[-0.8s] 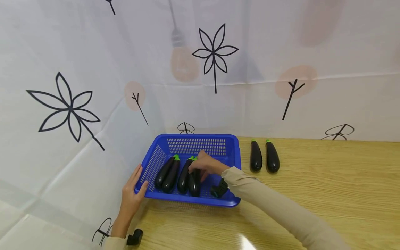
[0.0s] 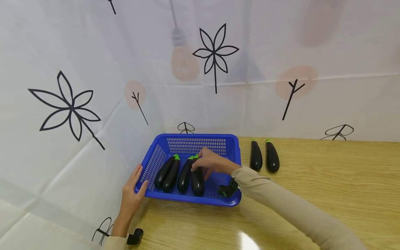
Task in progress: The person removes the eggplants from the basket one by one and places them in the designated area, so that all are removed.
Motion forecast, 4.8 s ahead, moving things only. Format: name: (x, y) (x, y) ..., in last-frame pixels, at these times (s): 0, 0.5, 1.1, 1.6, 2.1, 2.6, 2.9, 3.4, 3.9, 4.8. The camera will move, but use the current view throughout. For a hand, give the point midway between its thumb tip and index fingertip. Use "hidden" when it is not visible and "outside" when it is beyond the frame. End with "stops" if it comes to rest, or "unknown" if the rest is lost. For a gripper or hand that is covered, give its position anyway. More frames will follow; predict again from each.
dark eggplant with green stem: (198, 178) (201, 177) (207, 174) (212, 171) (219, 169) (228, 166) (232, 164) (238, 163) (241, 163) (247, 163)
right hand: (200, 164) (204, 162) (210, 159) (215, 156) (223, 153) (232, 150) (236, 149) (241, 147) (245, 147) (252, 147)

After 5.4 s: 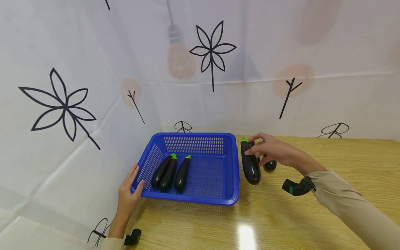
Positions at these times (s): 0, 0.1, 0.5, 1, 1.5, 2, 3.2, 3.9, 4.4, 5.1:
dark eggplant with green stem: (250, 162) (251, 162) (254, 162) (259, 162) (264, 161) (268, 160) (277, 159) (282, 157) stops
right hand: (254, 147) (256, 147) (259, 147) (264, 146) (270, 145) (274, 144) (282, 145) (288, 145) (292, 147) (293, 147)

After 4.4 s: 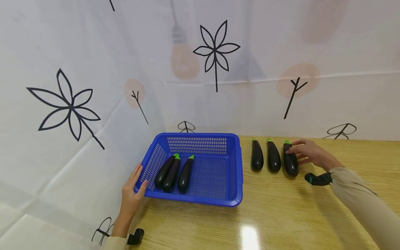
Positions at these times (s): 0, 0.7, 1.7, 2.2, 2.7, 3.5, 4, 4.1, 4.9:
right hand: (297, 148) (298, 148) (289, 142) (278, 141) (264, 143) (239, 150) (226, 154) (224, 155) (210, 161)

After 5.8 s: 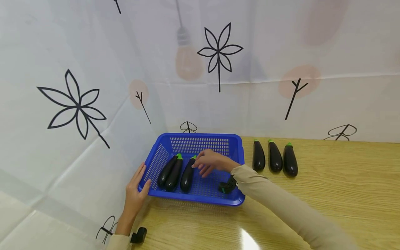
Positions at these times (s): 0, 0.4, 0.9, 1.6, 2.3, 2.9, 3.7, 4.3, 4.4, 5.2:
dark eggplant with green stem: (188, 174) (188, 174) (188, 174) (191, 170) (194, 167) (200, 166) (215, 165) (224, 162) (227, 162) (245, 161)
right hand: (200, 165) (193, 169) (198, 164) (195, 169) (197, 164) (206, 157) (221, 154) (230, 151) (233, 151) (251, 148)

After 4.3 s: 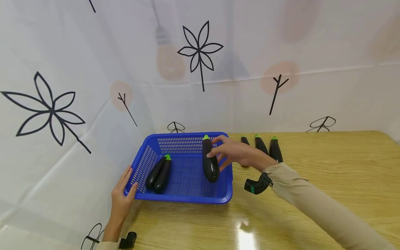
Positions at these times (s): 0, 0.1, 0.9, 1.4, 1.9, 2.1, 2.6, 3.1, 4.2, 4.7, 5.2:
dark eggplant with green stem: (210, 160) (212, 160) (229, 157) (238, 155) (247, 154) (252, 154) (260, 153) (266, 152) (275, 152) (281, 153) (287, 154)
right hand: (216, 149) (218, 148) (236, 145) (246, 144) (256, 143) (260, 143) (268, 142) (275, 142) (286, 144) (293, 144) (298, 146)

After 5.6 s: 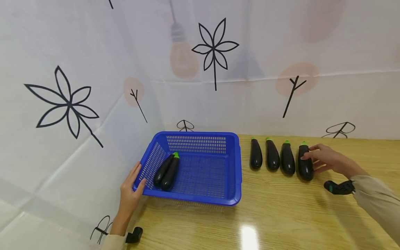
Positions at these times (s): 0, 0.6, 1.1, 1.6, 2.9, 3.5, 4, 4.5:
right hand: (314, 154) (313, 147) (286, 137) (259, 138) (216, 151) (202, 159) (192, 164) (185, 170)

